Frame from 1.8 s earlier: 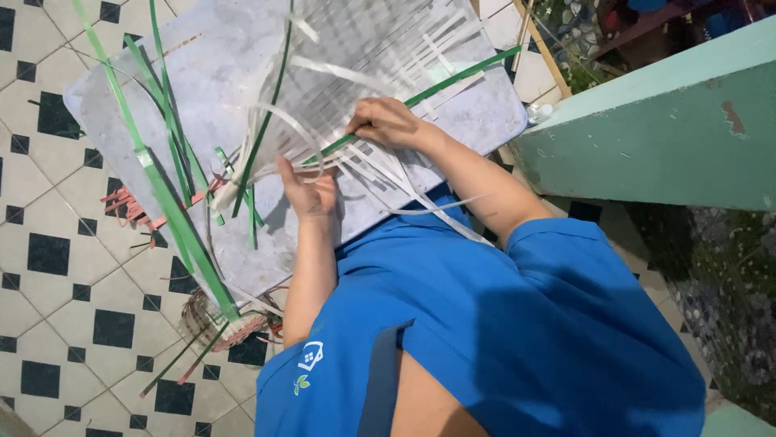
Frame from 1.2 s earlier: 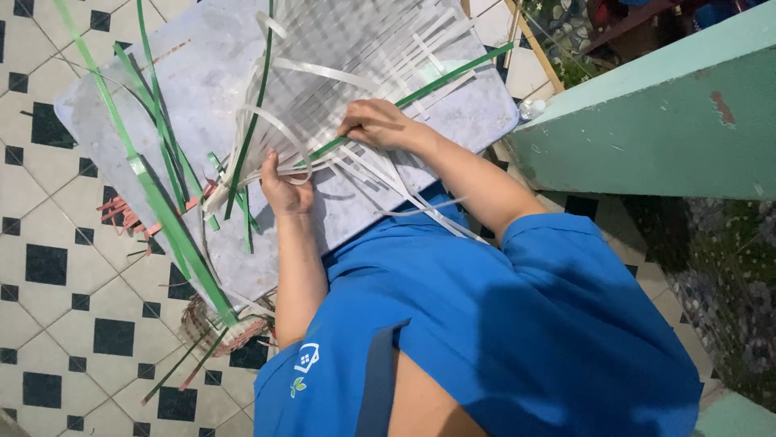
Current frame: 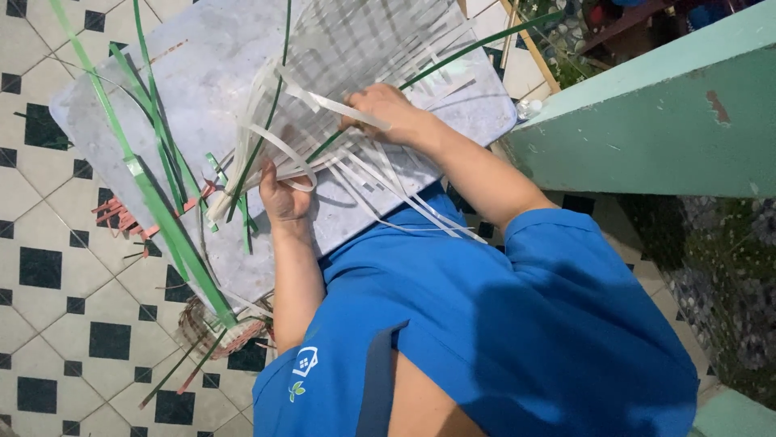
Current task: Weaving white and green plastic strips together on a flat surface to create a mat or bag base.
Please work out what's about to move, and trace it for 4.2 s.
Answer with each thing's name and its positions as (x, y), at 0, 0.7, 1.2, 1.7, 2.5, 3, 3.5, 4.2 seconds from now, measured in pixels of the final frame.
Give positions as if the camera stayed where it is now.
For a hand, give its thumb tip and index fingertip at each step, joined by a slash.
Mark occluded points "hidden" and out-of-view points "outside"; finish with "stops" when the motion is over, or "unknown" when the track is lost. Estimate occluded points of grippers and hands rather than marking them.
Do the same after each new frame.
white woven plastic strip panel: (333, 73) (333, 81) (340, 81) (350, 81) (348, 85) (353, 79) (353, 82) (350, 96)
green plastic strip: (410, 83) (401, 87) (423, 76) (394, 108) (392, 119) (407, 98) (386, 100) (429, 103)
left hand: (266, 160)/(271, 132) (273, 159)/(273, 134) (271, 157)/(276, 136) (277, 153)/(282, 124) (273, 155)/(279, 131) (276, 160)/(283, 133) (280, 156)/(289, 132) (267, 162)/(281, 136)
right hand: (348, 127)/(349, 119) (341, 131)/(332, 118) (366, 104)/(360, 99) (341, 119)/(331, 132) (337, 128)/(325, 124) (344, 134)/(341, 139) (323, 128)/(325, 127) (366, 145)/(366, 123)

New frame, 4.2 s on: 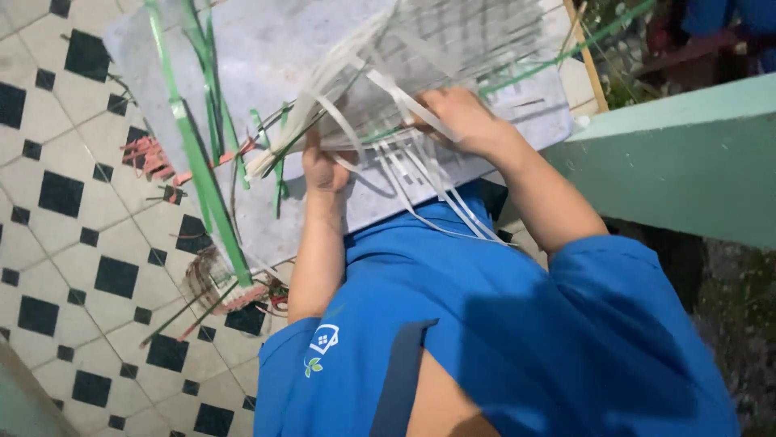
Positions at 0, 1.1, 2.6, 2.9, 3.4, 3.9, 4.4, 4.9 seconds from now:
green plastic strip: (485, 91) (474, 132) (470, 115) (462, 122) (451, 131) (460, 123) (453, 114) (429, 146)
left hand: (311, 125)/(330, 101) (302, 126)/(320, 93) (298, 119)/(320, 90) (303, 122)/(324, 93) (307, 124)/(323, 94) (306, 122)/(321, 96) (334, 120)/(331, 109) (340, 142)/(339, 134)
right hand: (412, 124)/(416, 101) (401, 135)/(391, 138) (396, 140)/(374, 143) (394, 140)/(375, 142) (422, 145)/(416, 135) (427, 134)/(408, 138) (408, 130)/(389, 135) (417, 147)/(408, 138)

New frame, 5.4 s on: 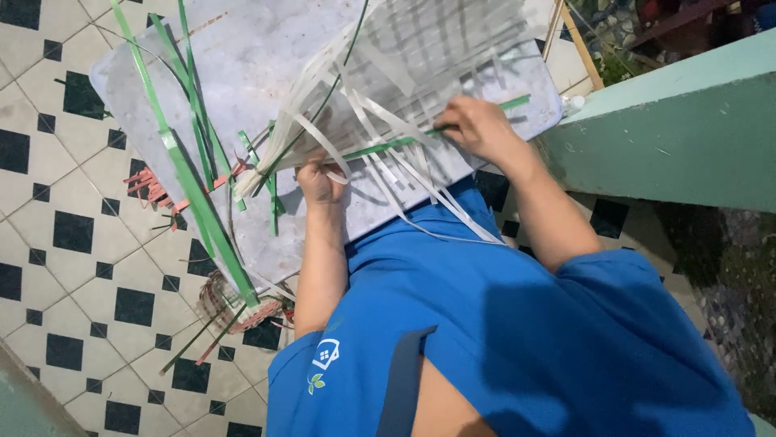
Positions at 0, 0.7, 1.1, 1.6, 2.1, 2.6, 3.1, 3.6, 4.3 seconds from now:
white woven plastic strip panel: (376, 80) (378, 59) (371, 47) (357, 68) (358, 66) (359, 64) (363, 63) (362, 64) (367, 60)
green plastic strip: (424, 135) (415, 123) (418, 117) (399, 108) (399, 112) (402, 107) (395, 112) (395, 111) (401, 110)
left hand: (321, 145)/(325, 134) (299, 135)/(328, 116) (307, 122)/(330, 103) (300, 129)/(316, 105) (301, 128)/(319, 100) (297, 127)/(316, 101) (301, 132)/(320, 102) (306, 131)/(319, 103) (304, 135)/(322, 108)
right hand: (441, 137)/(441, 126) (432, 116)/(433, 118) (431, 120)/(425, 107) (409, 148)/(400, 133) (392, 138)/(387, 124) (389, 144)/(386, 128) (385, 143)/(387, 131) (388, 137)/(390, 137) (418, 128)/(419, 114)

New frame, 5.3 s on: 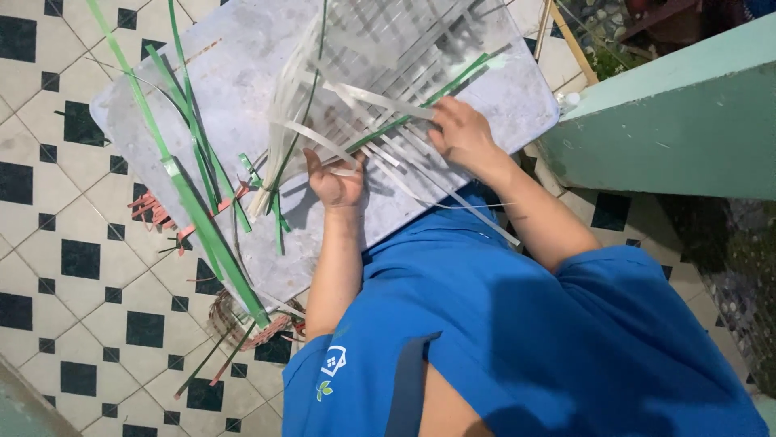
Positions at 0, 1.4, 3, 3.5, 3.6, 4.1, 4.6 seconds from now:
green plastic strip: (400, 120) (403, 116) (401, 125) (393, 135) stops
left hand: (303, 150)/(324, 126) (312, 142)/(328, 121) (322, 146)/(321, 125) (312, 146)/(320, 131) stops
right hand: (432, 134)/(430, 115) (441, 84)/(442, 90) (386, 145)/(386, 129) (352, 184)/(350, 144) (355, 182)/(350, 139) (367, 174)/(373, 149) (384, 185)/(387, 172)

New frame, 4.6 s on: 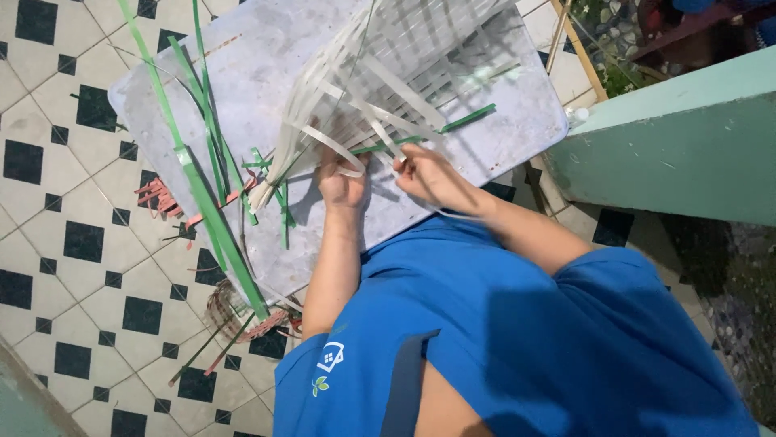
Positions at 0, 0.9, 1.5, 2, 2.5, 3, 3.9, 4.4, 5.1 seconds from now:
left hand: (327, 140)/(332, 120) (326, 145)/(335, 129) (318, 132)/(346, 140) (325, 138)/(338, 128) (328, 142)/(333, 130) (324, 134)/(341, 134) (329, 139)/(340, 134) (327, 143)/(333, 127) (326, 140)/(333, 123)
right hand: (396, 186)/(400, 172) (395, 171)/(392, 165) (395, 176)/(390, 157) (379, 161)/(386, 155) (360, 137)/(372, 136) (340, 125)/(346, 112) (370, 152)/(365, 142) (383, 168)/(390, 157) (388, 163)/(391, 155)

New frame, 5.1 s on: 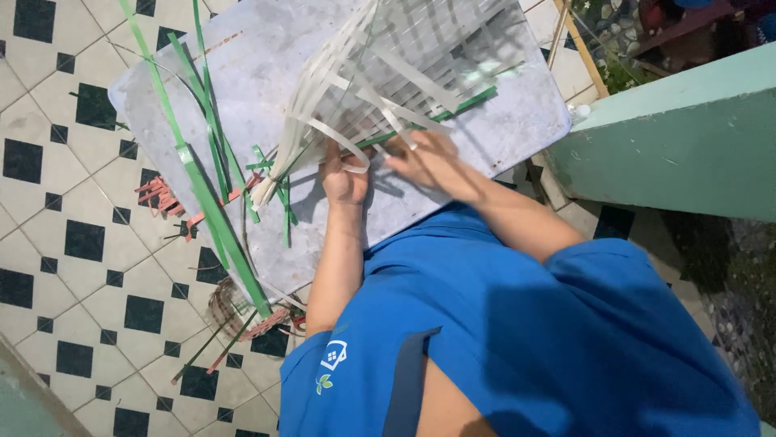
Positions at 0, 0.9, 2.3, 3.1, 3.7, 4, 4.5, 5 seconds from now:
white woven plastic strip panel: (386, 68) (382, 67) (367, 72) (374, 70) (375, 73) (380, 76) stops
left hand: (329, 137)/(336, 120) (330, 133)/(337, 117) (328, 152)/(330, 158) (334, 133)/(340, 124) (388, 120)/(376, 96) (395, 140)/(384, 118) (405, 136)/(400, 120) (401, 137)/(400, 127)
right hand: (390, 161)/(394, 152) (395, 157)/(404, 137) (401, 122)/(409, 119) (401, 128)/(407, 119) (405, 126)/(409, 116) (442, 138)/(447, 132) (429, 155)/(437, 142) (429, 144)/(433, 134)

